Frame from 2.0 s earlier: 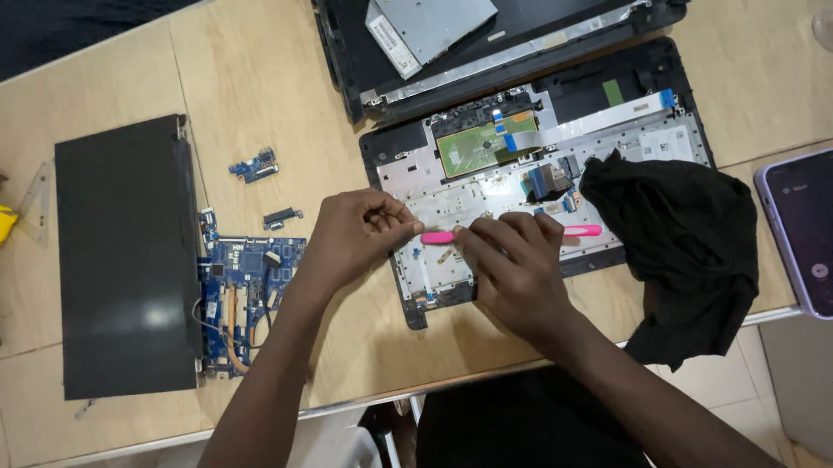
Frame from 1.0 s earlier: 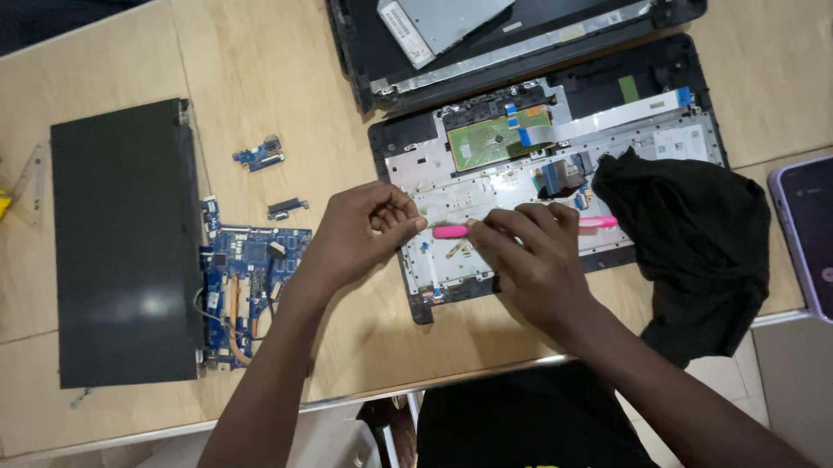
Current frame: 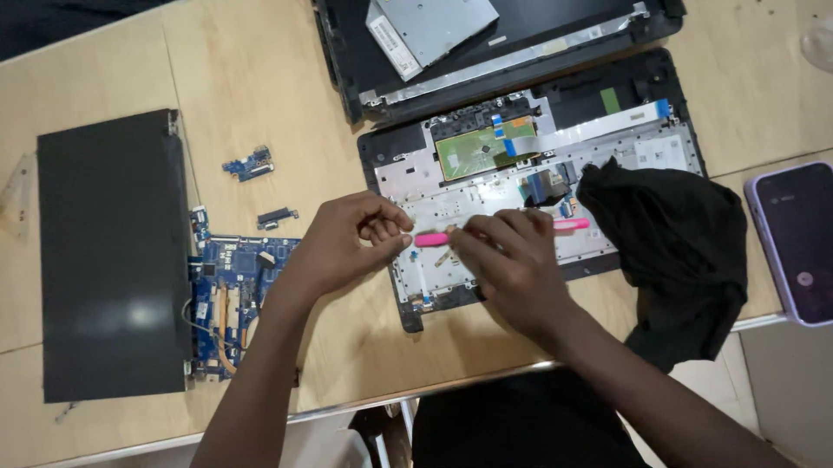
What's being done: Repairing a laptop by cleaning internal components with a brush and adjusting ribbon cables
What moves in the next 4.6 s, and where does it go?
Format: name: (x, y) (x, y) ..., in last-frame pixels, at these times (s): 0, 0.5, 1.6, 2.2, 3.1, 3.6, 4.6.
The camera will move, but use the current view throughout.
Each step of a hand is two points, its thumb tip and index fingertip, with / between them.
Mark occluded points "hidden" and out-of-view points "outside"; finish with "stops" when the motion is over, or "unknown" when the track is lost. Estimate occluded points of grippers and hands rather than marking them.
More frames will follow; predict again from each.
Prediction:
left hand: (405, 244)/(408, 225) (415, 245)/(410, 229) (397, 267)/(417, 247) (404, 220)/(402, 209) (391, 207)/(397, 200) (385, 214)/(400, 202) (395, 240)/(411, 223)
right hand: (463, 245)/(444, 234) (459, 254)/(447, 235) (458, 238)/(448, 235) (483, 239)/(461, 229) (448, 231)/(433, 224) (479, 236)/(459, 224) (457, 227)/(444, 220)

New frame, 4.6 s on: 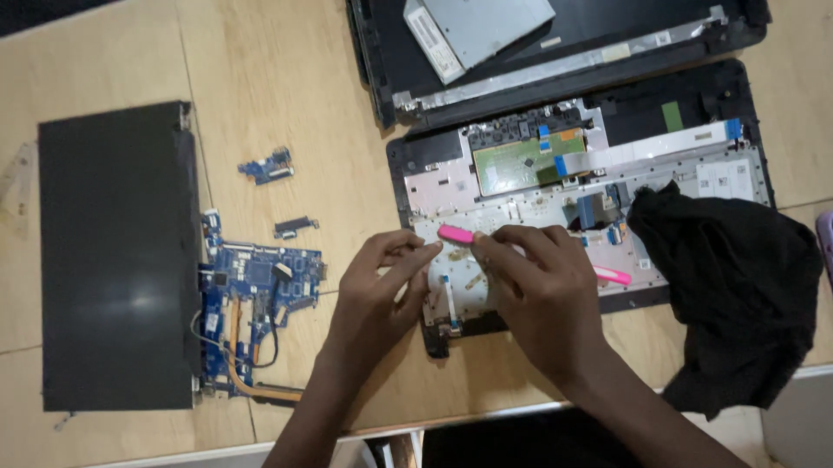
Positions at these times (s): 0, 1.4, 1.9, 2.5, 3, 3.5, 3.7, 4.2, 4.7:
pink toothbrush: (534, 256) (558, 282) (534, 264) (536, 253) (562, 261) (550, 259) stops
left hand: (420, 263)/(439, 245) (440, 298)/(437, 264) (435, 283)/(440, 274) (439, 258)/(434, 256) (541, 195)/(561, 130) (587, 176)/(609, 141) (566, 200)/(572, 138) (582, 224)/(579, 215) (580, 217)/(572, 213)
right hand: (489, 252)/(476, 244) (529, 285)/(505, 256) (501, 276)/(481, 247) (516, 249)/(484, 226) (510, 266)/(497, 248) (593, 178)/(596, 140) (596, 173)/(589, 140) (625, 180)/(626, 163) (575, 282)/(575, 262)

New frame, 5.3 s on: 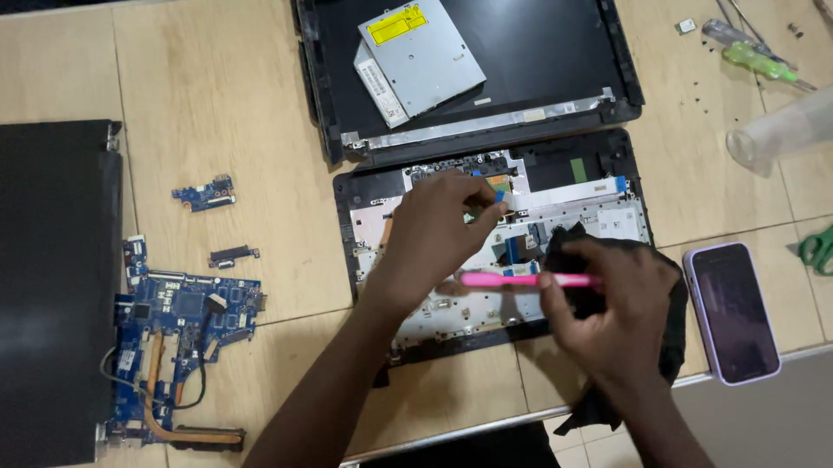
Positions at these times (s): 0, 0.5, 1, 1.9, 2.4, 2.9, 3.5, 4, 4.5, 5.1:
pink toothbrush: (534, 279) (529, 207) (551, 197) (512, 161) (501, 165) (494, 153) (539, 155) (607, 284) (666, 268) (576, 246)
long white ribbon cable with blue ends: (562, 195) (559, 194) (557, 197) (559, 195) (553, 196) (552, 199) (544, 204) (553, 198) stops
left hand: (505, 205)/(492, 218) (501, 203)/(504, 199) (449, 238)/(448, 213) (469, 219)/(473, 176) (462, 222)/(476, 194) (464, 223)/(473, 173) (470, 219)/(468, 168) (510, 273)/(501, 217) (509, 266)/(508, 262) (505, 293)/(527, 268)
right hand: (544, 279)/(565, 250) (515, 223)/(502, 184) (533, 216)/(524, 185) (493, 190)/(500, 189) (493, 195)/(496, 188) (485, 187)/(490, 180) (527, 183)/(531, 166) (598, 302)/(609, 289) (661, 275)/(670, 266) (576, 270)/(571, 237)

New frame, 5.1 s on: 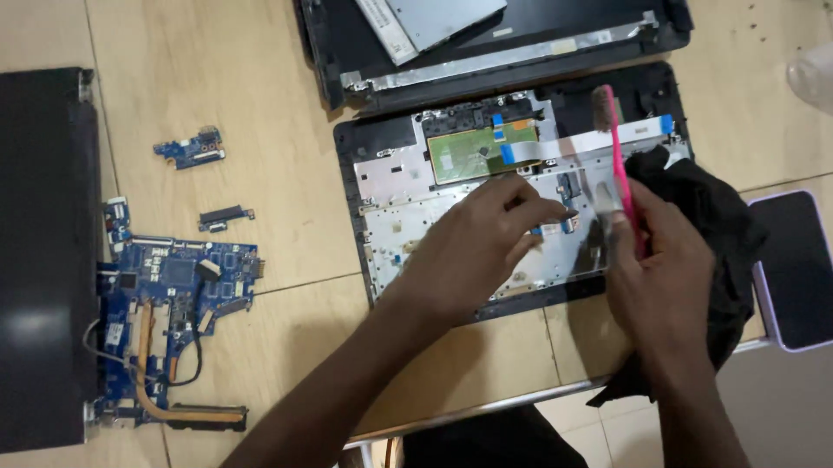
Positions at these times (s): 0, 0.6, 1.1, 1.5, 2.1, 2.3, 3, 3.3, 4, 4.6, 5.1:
pink toothbrush: (623, 182) (580, 240) (586, 245) (597, 254) (526, 214) (534, 167) (539, 184) (537, 182) (539, 185) (541, 184) (547, 191)
black cloth: (703, 254) (703, 254) (703, 254) (703, 254) (703, 254) (692, 289) (709, 261) (715, 261) (735, 278) (702, 277) (685, 278)
short dark keyboard ribbon cable: (553, 208) (541, 212) (539, 213) (542, 212) (567, 196) (567, 196) (560, 200) (551, 201) stops
left hand: (536, 246)/(564, 213) (528, 224)/(520, 207) (530, 221)/(527, 208) (531, 226)/(529, 211) (556, 209)/(560, 251) (584, 188)/(551, 184) (559, 202)/(531, 205) (558, 200)/(534, 197) (561, 202)/(535, 199) (565, 201)/(537, 194) (579, 200)/(542, 196)
right hand: (620, 215)/(612, 178) (593, 275)/(599, 256) (597, 281)/(598, 263) (625, 293)/(619, 270) (704, 222)/(758, 189) (703, 201)/(738, 181) (595, 194)/(585, 163) (584, 209)/(581, 169) (618, 212)/(604, 197) (606, 174)/(594, 168) (599, 174)/(594, 174)

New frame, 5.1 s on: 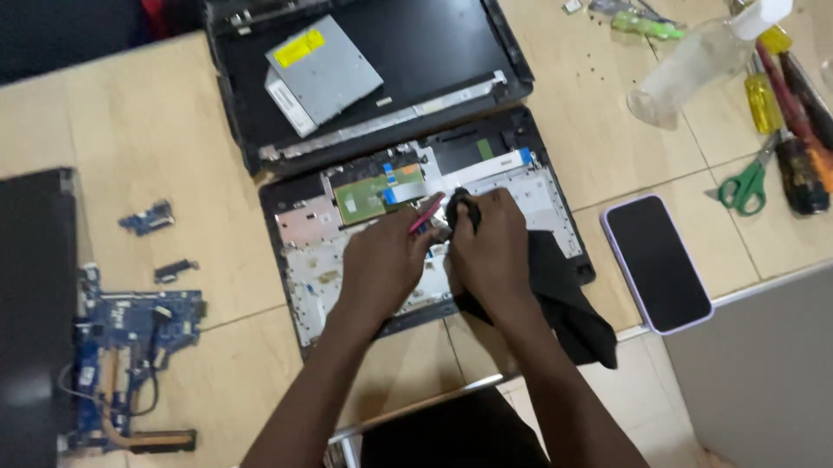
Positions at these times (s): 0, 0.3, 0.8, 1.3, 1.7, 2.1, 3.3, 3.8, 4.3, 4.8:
pink toothbrush: (418, 224) (420, 222) (416, 223) (364, 185) (362, 187) (366, 183) (361, 186) stops
black cloth: (549, 283) (550, 284) (564, 296) (532, 263) (510, 238) (498, 226) (483, 257) (493, 259) (492, 255) (525, 236)
long white ribbon cable with blue ends: (462, 175) (462, 175) (462, 175) (479, 168) (467, 171) (470, 174) (471, 170) (477, 167) (473, 168) (459, 176)
left hand: (438, 228)/(420, 228) (437, 231)/(423, 225) (433, 239)/(420, 223) (404, 187)/(386, 196) (380, 193)/(374, 197) stops
right hand: (465, 205)/(467, 205) (466, 205)/(469, 207) (473, 240)/(470, 231) (459, 183)/(456, 171) (418, 211)/(401, 192) (391, 218)/(388, 207) (395, 224)/(416, 238) (418, 209)/(418, 211) (412, 221)/(414, 217) (441, 202)/(418, 190)

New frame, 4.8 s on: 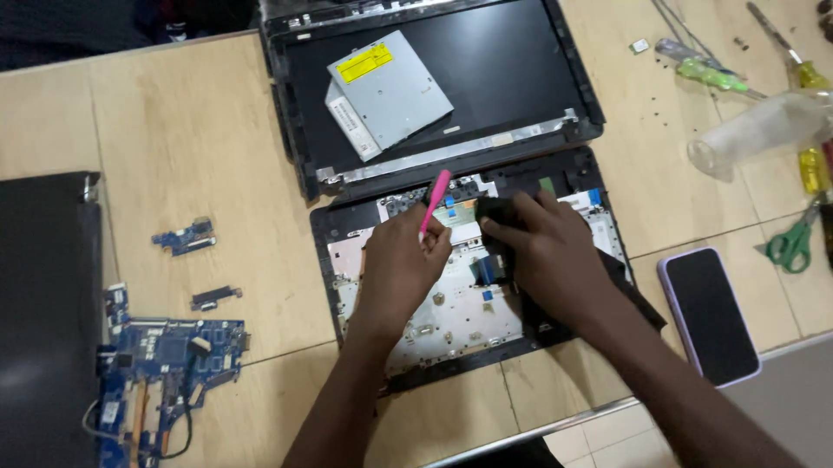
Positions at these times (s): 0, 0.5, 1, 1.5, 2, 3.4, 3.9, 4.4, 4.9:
pink toothbrush: (427, 218) (429, 220) (429, 222) (431, 220) (427, 222) (550, 188) (547, 195) (543, 183) (465, 218)
black cloth: (592, 286) (625, 307) (630, 315) (637, 309) (622, 313) (606, 297) (684, 325) outside (660, 182)
long white ribbon cable with blue ends: (521, 214) (516, 217) (519, 217) (519, 217) (518, 219) (508, 222) (528, 217) (554, 219) (506, 223)
left hand: (448, 236)/(439, 239) (454, 236)/(444, 241) (453, 237)/(444, 240) (458, 237)/(447, 242) (456, 237)/(446, 242) (572, 207)/(567, 197) (568, 230)/(565, 190) (554, 220)/(562, 178) (495, 232)/(489, 217)
right hand: (506, 243)/(483, 229) (531, 244)/(515, 219) (564, 243)/(561, 209) (556, 265)/(547, 213) (591, 245)/(585, 209) (591, 224)/(589, 201) (693, 241)/(683, 228) outside (663, 135)/(667, 120)

